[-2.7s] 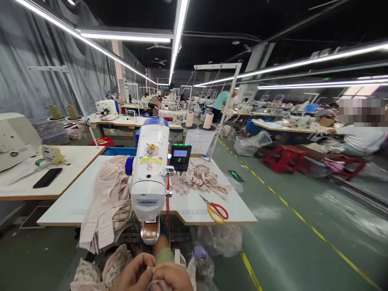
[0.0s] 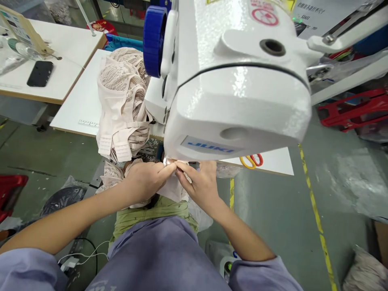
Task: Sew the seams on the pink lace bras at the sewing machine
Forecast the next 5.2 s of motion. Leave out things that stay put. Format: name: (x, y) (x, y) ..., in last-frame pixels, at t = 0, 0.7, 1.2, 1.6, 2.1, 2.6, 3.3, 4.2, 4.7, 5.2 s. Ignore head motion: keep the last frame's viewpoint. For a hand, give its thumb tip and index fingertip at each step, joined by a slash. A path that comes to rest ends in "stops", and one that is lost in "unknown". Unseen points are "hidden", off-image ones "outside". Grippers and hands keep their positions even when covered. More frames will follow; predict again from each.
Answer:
pink lace bra: (172, 184) (182, 183) (187, 179) (187, 179) (183, 178) (178, 176) (115, 217) (142, 214) (149, 212) hidden
left hand: (160, 171)/(171, 166) (165, 175)/(174, 167) (164, 173)/(168, 175) (164, 172)/(168, 175) (162, 170)/(165, 173) (161, 169)/(159, 166) (103, 193)/(110, 197) (136, 189)/(139, 198) (146, 186)/(149, 193) unknown
right hand: (182, 168)/(177, 162) (188, 164)/(185, 165) (185, 158)/(182, 154) (187, 158)/(183, 162) (185, 159)/(182, 160) (187, 162)/(187, 159) (121, 186)/(120, 180) (143, 191)/(140, 182) (153, 187)/(150, 181) (205, 169)/(200, 164)

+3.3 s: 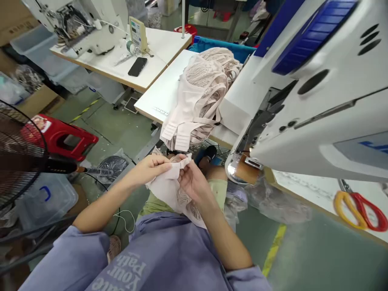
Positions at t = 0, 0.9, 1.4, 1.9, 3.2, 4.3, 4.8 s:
pink lace bra: (173, 188) (194, 198) (199, 200) hidden (202, 203) (203, 200) (210, 206)
red and yellow scissors: (355, 205) (355, 205) (355, 205) (355, 205) (222, 204) (255, 219) (378, 185)
left hand: (172, 163)/(171, 170) (197, 173)/(195, 183) (205, 175)/(203, 183) unknown
right hand: (186, 165)/(181, 160) (199, 178)/(197, 170) (207, 180)/(206, 174) (276, 189)/(271, 180) (221, 207)/(221, 196) (254, 219)/(255, 211) (280, 200)/(276, 192)

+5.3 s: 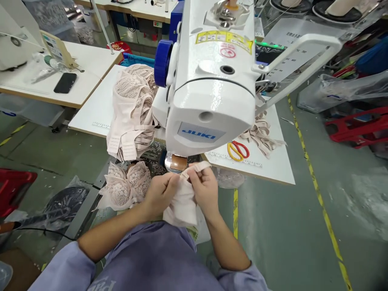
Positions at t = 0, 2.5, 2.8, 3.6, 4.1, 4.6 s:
pink lace bra: (182, 200) (180, 173) (185, 175) (182, 175) (164, 193) (158, 213)
left hand: (177, 176)/(174, 187) (166, 164)/(170, 163) (169, 166)/(173, 165) (171, 165)/(173, 163) (142, 181)/(146, 177) (141, 213)/(144, 197)

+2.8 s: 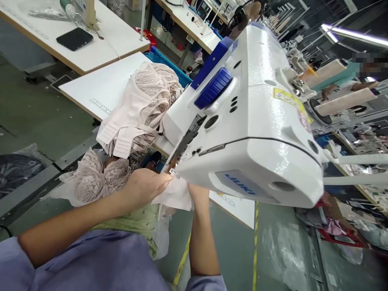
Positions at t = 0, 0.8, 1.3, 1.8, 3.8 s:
pink lace bra: (175, 194) (174, 195) (150, 210) (136, 230) (158, 218)
left hand: (166, 181)/(168, 180) (169, 182)/(170, 179) (130, 188)/(135, 184) (113, 224)/(124, 205) (133, 189)/(130, 182)
right hand: (189, 172)/(186, 173) (188, 177)/(183, 171) (146, 228)/(151, 214) (115, 240)/(106, 242) (168, 220)/(166, 216)

